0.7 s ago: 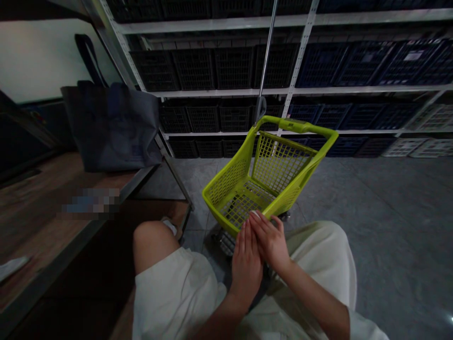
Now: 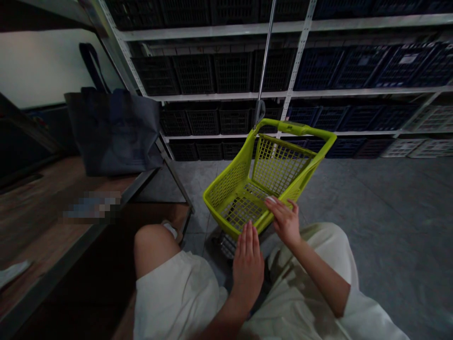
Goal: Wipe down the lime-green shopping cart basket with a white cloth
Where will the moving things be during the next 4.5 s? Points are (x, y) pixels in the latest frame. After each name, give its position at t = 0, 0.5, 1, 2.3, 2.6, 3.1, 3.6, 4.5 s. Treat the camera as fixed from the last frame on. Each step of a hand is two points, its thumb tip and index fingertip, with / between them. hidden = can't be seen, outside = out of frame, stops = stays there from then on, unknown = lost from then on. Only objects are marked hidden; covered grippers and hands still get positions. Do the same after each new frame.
small white cloth: (270, 199) (285, 184) (252, 218) (264, 206) (259, 212) (256, 212) (283, 186) (273, 192)
left hand: (256, 250)/(255, 227) (254, 249)/(252, 227) (253, 249)/(251, 227) (256, 249)/(253, 227) (255, 248)/(252, 226) (256, 249)/(253, 226) (254, 248)/(253, 226) (234, 251)/(237, 227)
right hand: (276, 216)/(263, 202) (294, 198)/(279, 188) (263, 234)/(247, 224) (272, 223)/(259, 206) (276, 222)/(260, 213) (269, 229)/(254, 212) (289, 205)/(277, 189) (282, 213)/(270, 194)

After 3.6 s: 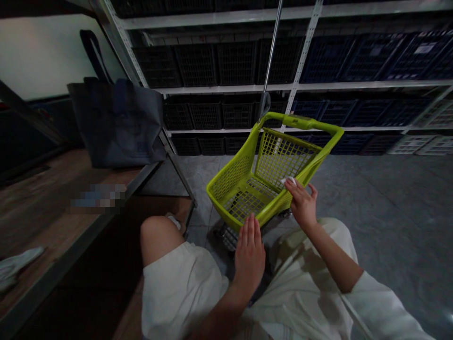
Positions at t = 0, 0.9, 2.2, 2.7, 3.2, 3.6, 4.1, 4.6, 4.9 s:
lime-green shopping cart: (267, 177) (261, 179) (259, 188) stops
small white cloth: (288, 180) (277, 187) (272, 204) (278, 201) (309, 175) (290, 191) (275, 205) (324, 166) (275, 206)
left hand: (257, 240)/(257, 220) (238, 242)/(241, 220) (268, 233)/(269, 213) (270, 234)/(271, 213) (273, 234)/(271, 214) stops
right hand: (293, 200)/(282, 183) (286, 208)/(274, 188) (288, 224)/(270, 206) (293, 219)/(278, 198) (314, 197)/(301, 178) (312, 207)/(291, 192) (290, 226)/(276, 203) (332, 187)/(317, 170) (291, 227)/(275, 205)

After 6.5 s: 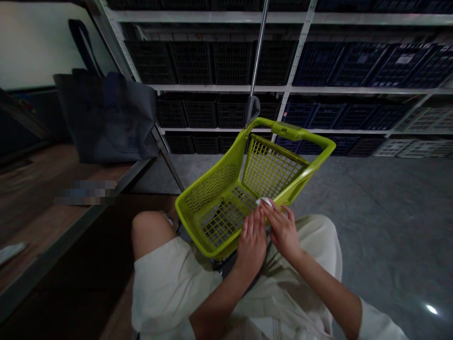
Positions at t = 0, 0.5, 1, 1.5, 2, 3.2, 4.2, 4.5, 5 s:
small white cloth: (263, 202) (313, 162) (264, 202) (308, 165) (262, 201) (291, 178) (308, 164) (277, 190) (280, 190)
right hand: (275, 224)/(261, 203) (320, 184)/(306, 168) (276, 222)/(260, 205) (312, 182)/(299, 167) (275, 218)/(260, 204) (305, 195)/(288, 182) (318, 183)/(302, 170) (289, 209)/(277, 190) (299, 202)/(282, 190)

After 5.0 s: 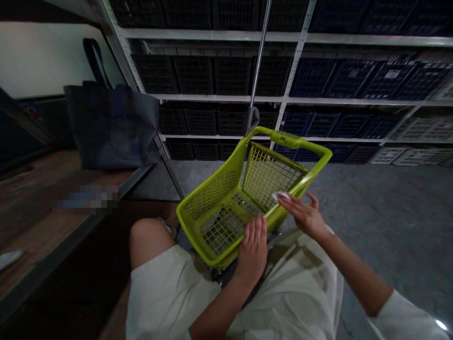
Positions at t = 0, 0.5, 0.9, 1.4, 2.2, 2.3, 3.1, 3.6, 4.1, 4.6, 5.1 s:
small white cloth: (280, 196) (267, 206) (268, 206) (271, 201) (291, 183) (268, 204) (289, 184) (274, 203) (263, 208) (298, 178) (263, 207)
right hand: (299, 208)/(282, 197) (281, 223)/(267, 206) (288, 218)/(270, 207) (283, 218)/(271, 200) (298, 205)/(286, 186) (283, 222)/(269, 202) (297, 203)/(286, 186) (293, 215)/(277, 203) (277, 225)/(264, 207) (310, 196)/(295, 182) (274, 229)/(258, 210)

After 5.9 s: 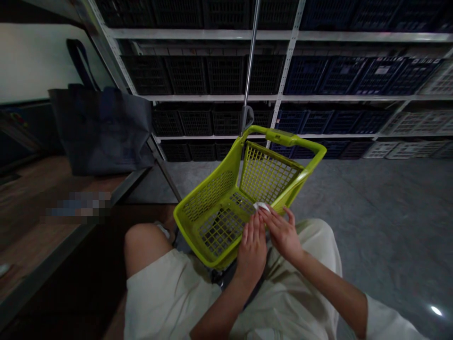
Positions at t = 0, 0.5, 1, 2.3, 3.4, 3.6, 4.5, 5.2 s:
small white cloth: (260, 207) (306, 164) (273, 195) (260, 207) (283, 187) (302, 171) (307, 167) (276, 192)
right hand: (277, 219)/(264, 202) (313, 182)/(298, 169) (293, 209)/(274, 195) (270, 228)/(258, 214) (300, 201)/(284, 191) (307, 193)/(297, 177) (310, 188)/(301, 172) (293, 204)/(279, 195)

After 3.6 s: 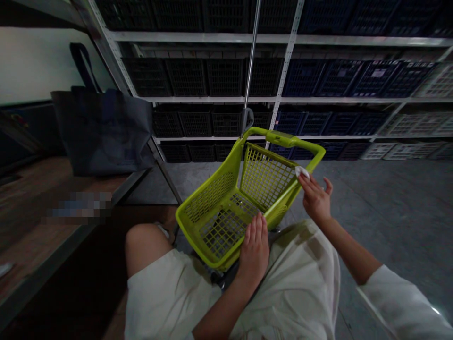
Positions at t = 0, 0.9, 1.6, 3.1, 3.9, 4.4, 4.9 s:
small white cloth: (301, 172) (306, 168) (275, 193) (260, 206) (261, 206) (297, 173) (259, 206)
right hand: (306, 194)/(296, 178) (309, 189)/(300, 173) (292, 204)/(278, 196) (270, 227)/(259, 213) (274, 222)/(263, 207) (306, 189)/(292, 179) (269, 225)/(257, 212)

